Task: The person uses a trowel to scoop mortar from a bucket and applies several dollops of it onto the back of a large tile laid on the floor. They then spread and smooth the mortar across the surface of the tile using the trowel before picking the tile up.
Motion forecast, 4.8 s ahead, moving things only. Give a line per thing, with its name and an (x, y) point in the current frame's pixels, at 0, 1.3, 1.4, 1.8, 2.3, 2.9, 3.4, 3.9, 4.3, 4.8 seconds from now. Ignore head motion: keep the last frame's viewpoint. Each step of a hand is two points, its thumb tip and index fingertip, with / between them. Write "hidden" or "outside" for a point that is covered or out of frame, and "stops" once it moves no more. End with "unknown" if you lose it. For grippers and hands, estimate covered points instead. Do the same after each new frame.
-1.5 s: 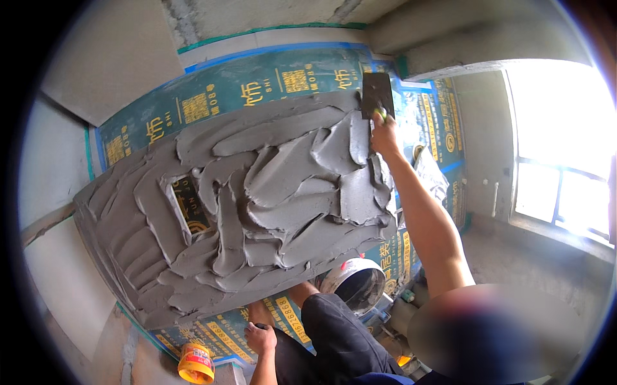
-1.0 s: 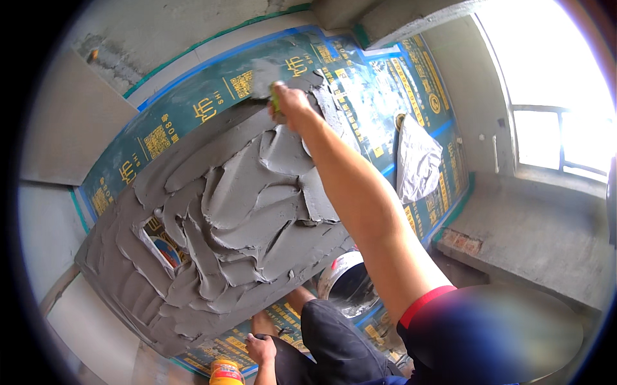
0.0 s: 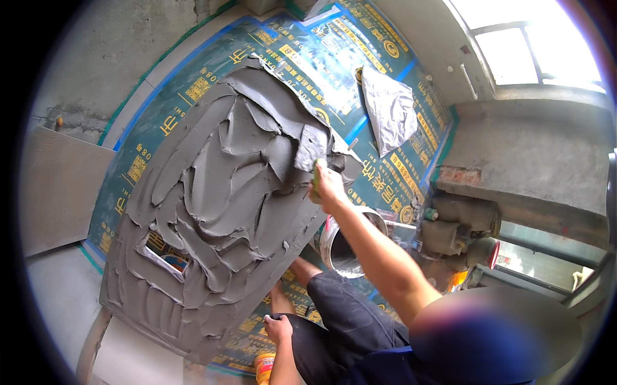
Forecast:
green-handled trowel: (312, 157) (326, 173) (290, 180) (328, 197) (359, 189) (359, 197) (352, 217) (367, 178) (372, 182) (328, 123)
left hand: (280, 317)/(266, 316) (274, 315)/(258, 311) (275, 315)/(258, 310) (274, 315)/(258, 310) (275, 314)/(259, 310) (272, 322)/(256, 316) (284, 328)/(269, 323) (291, 325)/(276, 323) (294, 325)/(278, 322) (299, 326)/(283, 324)
right hand: (316, 160)/(310, 173) (333, 186)/(322, 195) (301, 193)/(293, 202) (324, 216)/(323, 222) (368, 203)/(366, 213) (366, 221)/(374, 216) (363, 229)/(360, 239) (370, 193)/(370, 200) (380, 198)/(373, 206) (329, 130)/(317, 137)

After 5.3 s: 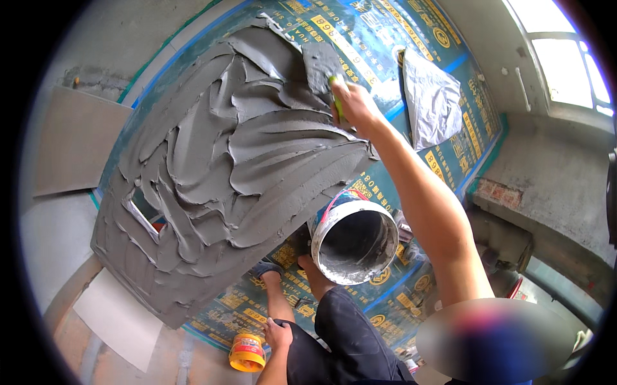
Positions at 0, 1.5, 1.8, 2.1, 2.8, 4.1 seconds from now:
green-handled trowel: (327, 77) (222, 227) (194, 288) (217, 282) (166, 342) (179, 323)
left hand: (286, 321)/(273, 316) (291, 323)/(282, 322) (291, 325)/(281, 323) (287, 325)/(276, 322) (293, 324)/(283, 320) (275, 340)/(268, 338)
right hand: (342, 79)/(341, 95) (280, 216)/(291, 206) (251, 258)/(262, 262) (280, 272)/(288, 262) (204, 335)/(214, 329) (226, 297)/(233, 300)

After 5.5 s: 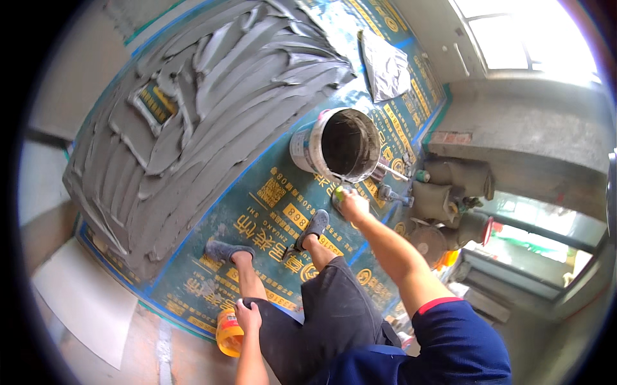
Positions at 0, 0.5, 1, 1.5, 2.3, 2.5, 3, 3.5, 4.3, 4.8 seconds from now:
large mortar-covered tile with rectangular cutout: (198, 117) (198, 117) (198, 117) (198, 117) (198, 117) (198, 117) (198, 117) (198, 117) (206, 99) (218, 88)
left hand: (252, 303)/(241, 299) (268, 316)/(266, 321) (326, 253)/(318, 258) (357, 204)/(354, 212) (364, 89)/(362, 97) (350, 117)/(353, 124) (358, 106)/(367, 108) (350, 108)/(350, 110) (341, 98)/(342, 103) (352, 92)/(352, 95)
right hand: (345, 203)/(346, 193) (402, 233)/(402, 235) (425, 189)/(423, 194) (425, 134)/(429, 137) (436, 17)/(438, 23) (412, 3)/(413, 8) outside outside/(252, 1) outside outside

